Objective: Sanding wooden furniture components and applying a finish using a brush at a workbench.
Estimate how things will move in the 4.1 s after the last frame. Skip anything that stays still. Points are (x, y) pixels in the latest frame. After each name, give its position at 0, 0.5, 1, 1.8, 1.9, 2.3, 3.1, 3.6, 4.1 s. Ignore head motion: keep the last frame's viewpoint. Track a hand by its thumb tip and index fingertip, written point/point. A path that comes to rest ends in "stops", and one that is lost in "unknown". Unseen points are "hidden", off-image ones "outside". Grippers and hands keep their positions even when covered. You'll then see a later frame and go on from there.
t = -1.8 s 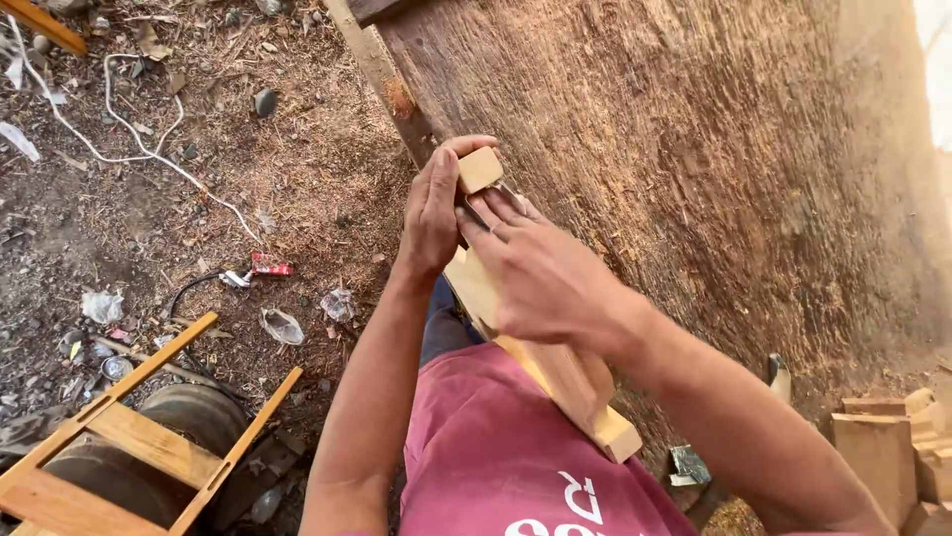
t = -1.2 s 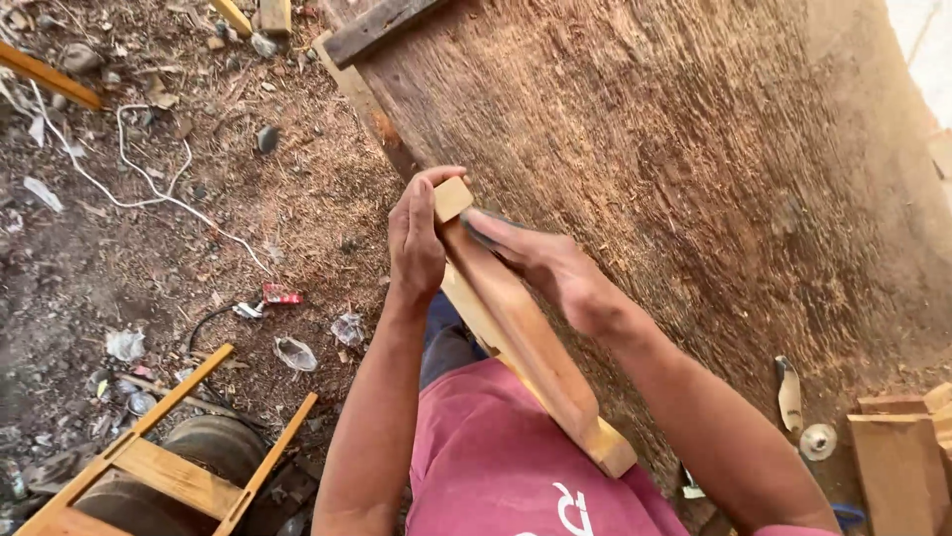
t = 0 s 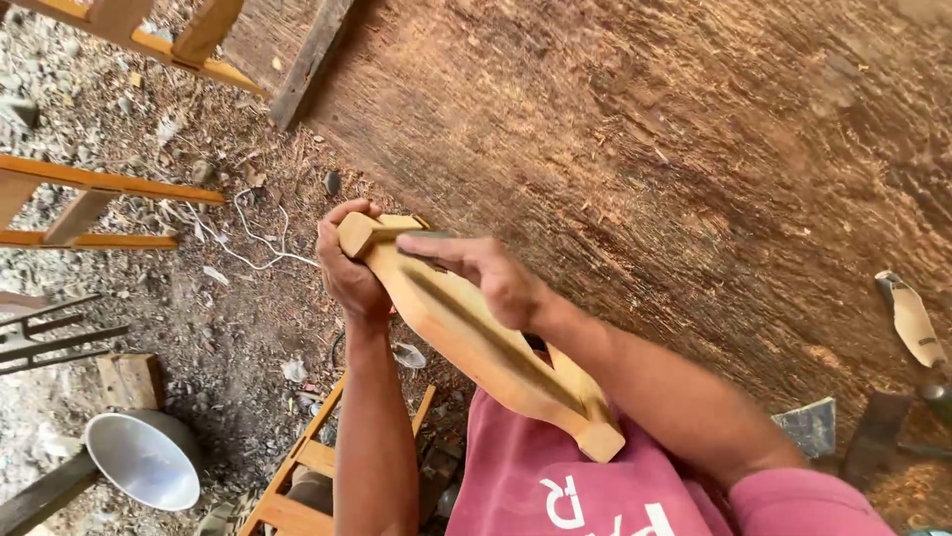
light wooden chair back: (473, 345) (448, 332) (431, 313) (475, 354) (474, 357) (529, 367) (519, 359) (497, 335) (500, 341)
small folded gray sandpaper: (427, 238) (445, 279) (505, 344) (470, 452) (430, 402) (483, 367) (466, 355) (531, 396) (566, 415)
left hand: (322, 226)/(365, 204) (360, 216)/(375, 203) (368, 216)/(369, 218) (443, 362)/(474, 333) (423, 340)/(473, 342) (397, 304)/(483, 323) (399, 289)/(476, 317) (399, 313)/(472, 325) (402, 303)/(485, 315)
right hand: (440, 271)/(392, 244) (455, 342)/(403, 262) (496, 452)/(467, 330) (382, 489)/(457, 425) (339, 438)/(421, 383) (396, 337)/(502, 349) (390, 325)/(499, 334) (460, 357)/(551, 372) (506, 372)/(549, 385)

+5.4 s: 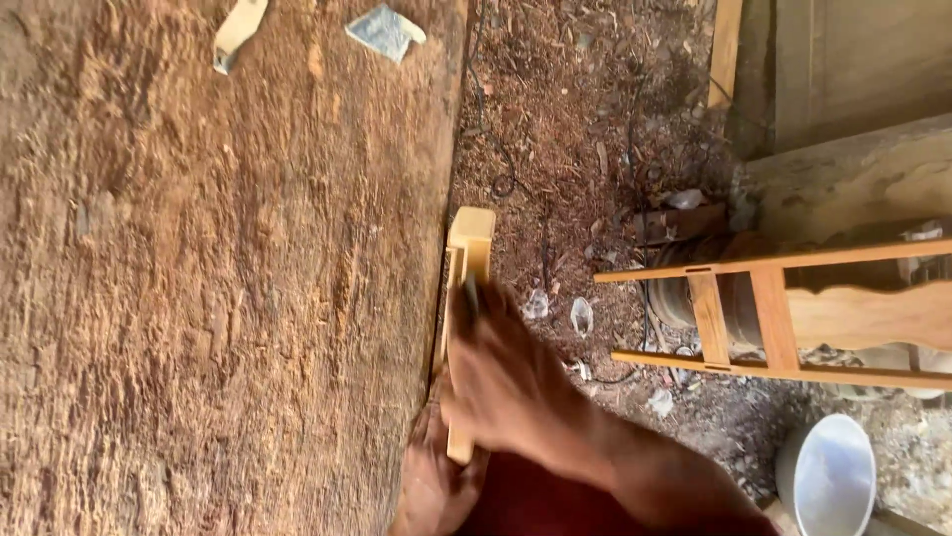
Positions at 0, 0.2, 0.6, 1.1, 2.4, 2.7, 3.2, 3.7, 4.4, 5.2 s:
light wooden chair back: (472, 265) (476, 266) (471, 310) (468, 340) (454, 368) (463, 380) (472, 367) (472, 367) (458, 394) (459, 372)
small folded gray sandpaper: (476, 292) (479, 289) (466, 374) (606, 197) (670, 188) (636, 193) (597, 227) (563, 248) (507, 365) (498, 309)
left hand: (477, 443)/(449, 384) (479, 446)/(451, 385) (471, 451)/(462, 402) (499, 373)/(444, 370) (509, 278)/(498, 227) (486, 262)/(457, 289) (562, 255)/(545, 223) (565, 251)/(540, 257) (507, 362)/(497, 360) (482, 305)/(495, 307)
right hand: (456, 362)/(450, 299) (457, 363)/(458, 287) (501, 453)/(452, 391) (654, 243)/(586, 213) (749, 203)/(644, 177) (721, 233)/(591, 200) (677, 183)/(595, 232) (664, 178)/(592, 212) (479, 271)/(451, 282) (473, 256)/(476, 270)

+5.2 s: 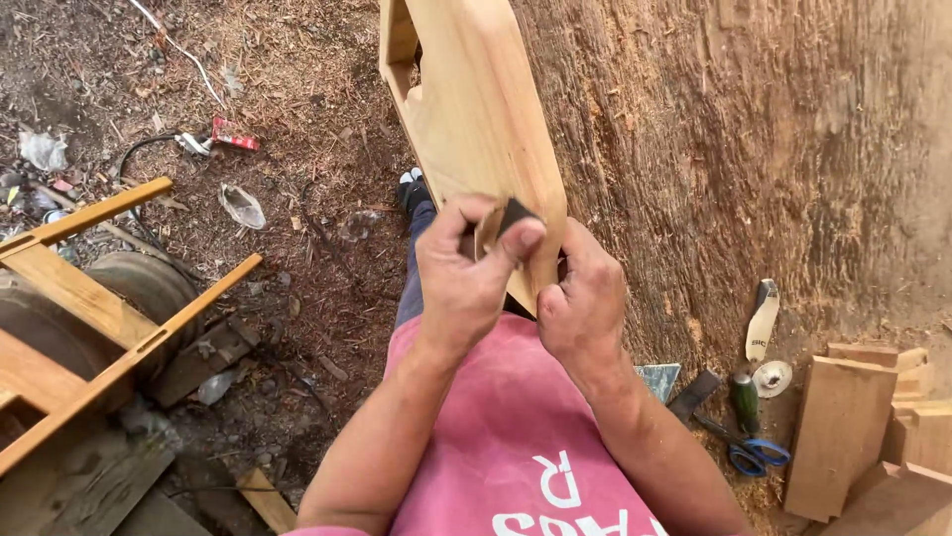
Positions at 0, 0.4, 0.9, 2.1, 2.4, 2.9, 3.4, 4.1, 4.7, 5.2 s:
light wooden chair back: (479, 104) (483, 109) (478, 107) (481, 124) (477, 120) (475, 124) (476, 116) (482, 125) (475, 110) (478, 143)
small folded gray sandpaper: (507, 223) (504, 224) (498, 177) (511, 235) (505, 200) (517, 240) (494, 210) (518, 230) (500, 177) (521, 256)
left hand: (536, 220)/(510, 224) (531, 213)/(514, 213) (525, 193)/(510, 205) (546, 236)/(517, 236) (541, 214)/(510, 218) (551, 237)/(517, 244) (538, 226)/(503, 233) (544, 238)/(507, 247) (534, 204)/(507, 202) (540, 268)/(512, 273)
right hand: (556, 263)/(538, 249) (555, 247)/(535, 246) (557, 249)/(536, 255) (548, 241)/(529, 252) (560, 240)/(530, 249) (548, 241)/(529, 245) (552, 245)/(527, 248) (561, 242)/(530, 244) (566, 246)/(531, 241) (551, 254)/(539, 244)

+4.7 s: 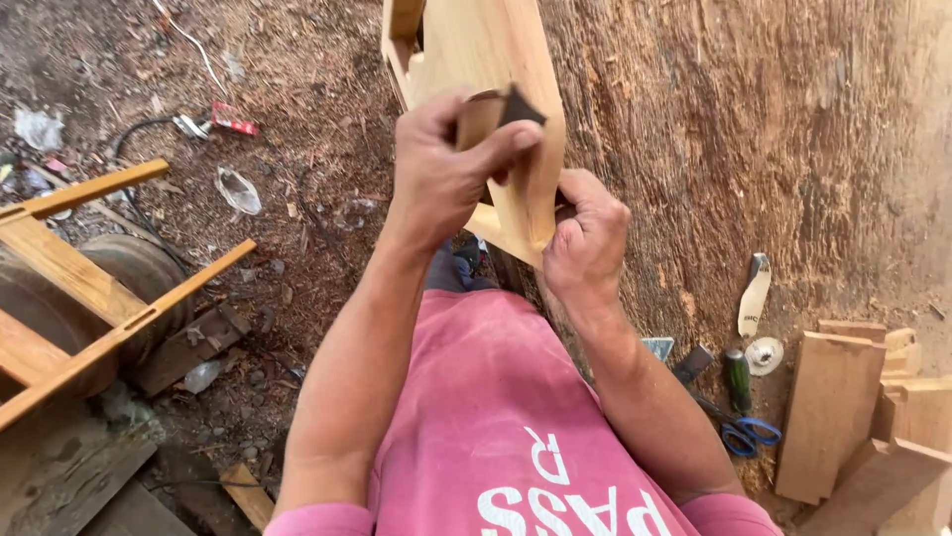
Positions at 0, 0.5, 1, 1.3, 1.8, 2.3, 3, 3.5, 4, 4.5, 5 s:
light wooden chair back: (479, 57) (481, 89) (481, 87) (482, 94) (479, 91) (475, 55) (475, 55) (475, 55) (475, 55) (475, 55) (484, 28)
small folded gray sandpaper: (503, 113) (522, 193) (514, 184) (524, 204) (506, 179) (548, 325) (601, 307) (616, 287) stops
worn blue-gray sandpaper sheet: (657, 348) (657, 348) (657, 348) (657, 348) (657, 348) (657, 348) (657, 348) (666, 358) (575, 382) (574, 309) (601, 266)
left hand: (537, 132)/(509, 136) (541, 199)/(513, 208) (546, 206)/(503, 217) (543, 222)/(507, 230) (530, 197)/(502, 207) (569, 337)/(559, 322) (620, 302)/(624, 291) (659, 374)/(656, 344) (576, 383)/(616, 353) (489, 214)/(538, 199) (596, 59)/(539, 67)
right hand: (566, 184)/(532, 182) (552, 186)/(540, 184) (570, 189)/(543, 183) (566, 191)/(549, 185) (558, 196)/(547, 186) (675, 384)/(640, 323) (644, 398)/(635, 377) (642, 402)/(635, 377) (579, 514)/(609, 404) (496, 312)/(584, 252) (465, 286)/(596, 217)

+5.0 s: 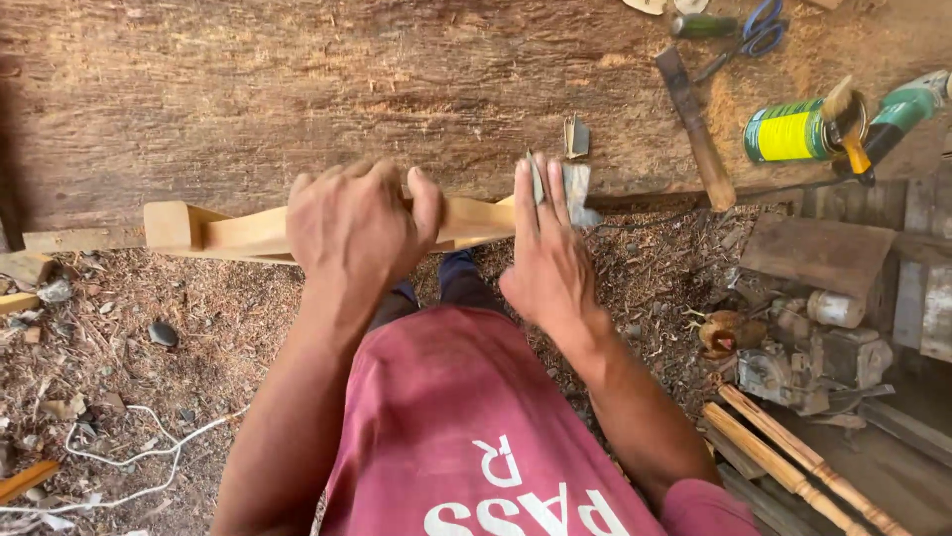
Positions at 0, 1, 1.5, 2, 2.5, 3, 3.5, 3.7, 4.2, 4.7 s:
light wooden chair back: (350, 228) (361, 225) (372, 216) (370, 218) (376, 218) (378, 224) (301, 244) (289, 239) (299, 234) (303, 244)
worn blue-gray sandpaper sheet: (565, 192) (611, 238) (585, 213) (548, 160) (543, 158) (538, 193) (545, 213) (546, 221) (549, 284) (541, 241)
left hand: (415, 175)/(401, 208) (407, 181)/(390, 215) (410, 176)/(397, 214) (390, 187)/(381, 217) (398, 182)/(389, 210) (408, 176)/(392, 203) (434, 187)/(402, 198) (434, 187)/(399, 195) (438, 187)/(408, 189) (434, 194)/(404, 197)
right hand: (545, 304)/(527, 190) (566, 296)/(576, 200) (570, 257)/(560, 179) (624, 142)/(533, 185) (580, 240)/(506, 188) (516, 278)/(500, 183) (511, 274)/(509, 187) (505, 289)/(512, 194) (505, 317)/(524, 241) (468, 267)/(551, 214)

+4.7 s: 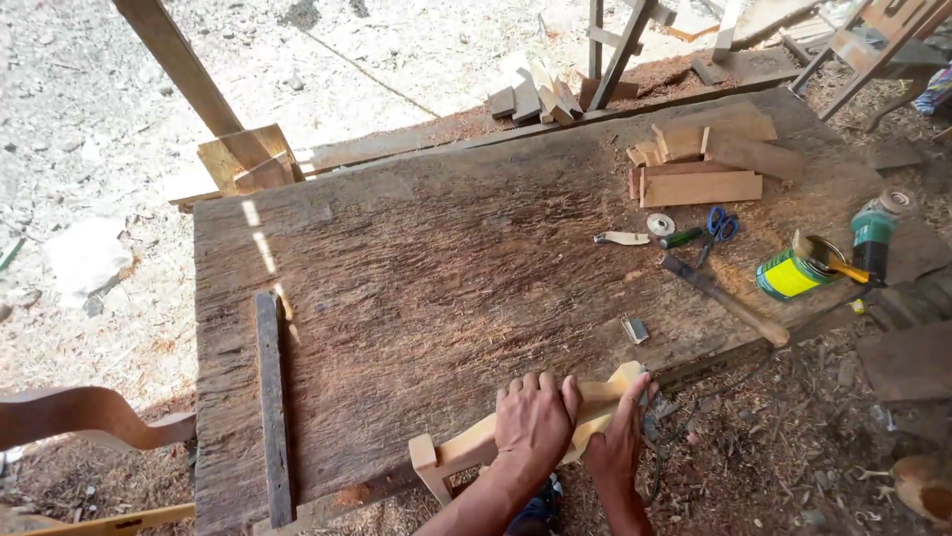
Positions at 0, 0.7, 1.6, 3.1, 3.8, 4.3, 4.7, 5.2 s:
light wooden chair back: (513, 424) (512, 417) (523, 430) (495, 414) (504, 414) stops
worn blue-gray sandpaper sheet: (650, 396) (509, 457) (444, 457) (416, 427) (403, 485) (455, 463) (461, 436) (463, 479)
left hand: (571, 379)/(549, 390) (462, 465)/(409, 407) (425, 441)/(440, 455) (451, 465)/(441, 439) stops
right hand: (606, 432)/(648, 373) outside/(493, 453) (430, 519)/(400, 439) (389, 520)/(424, 426) outside/(433, 466) (420, 517)/(432, 440) (435, 503)/(433, 431) outside/(434, 457)

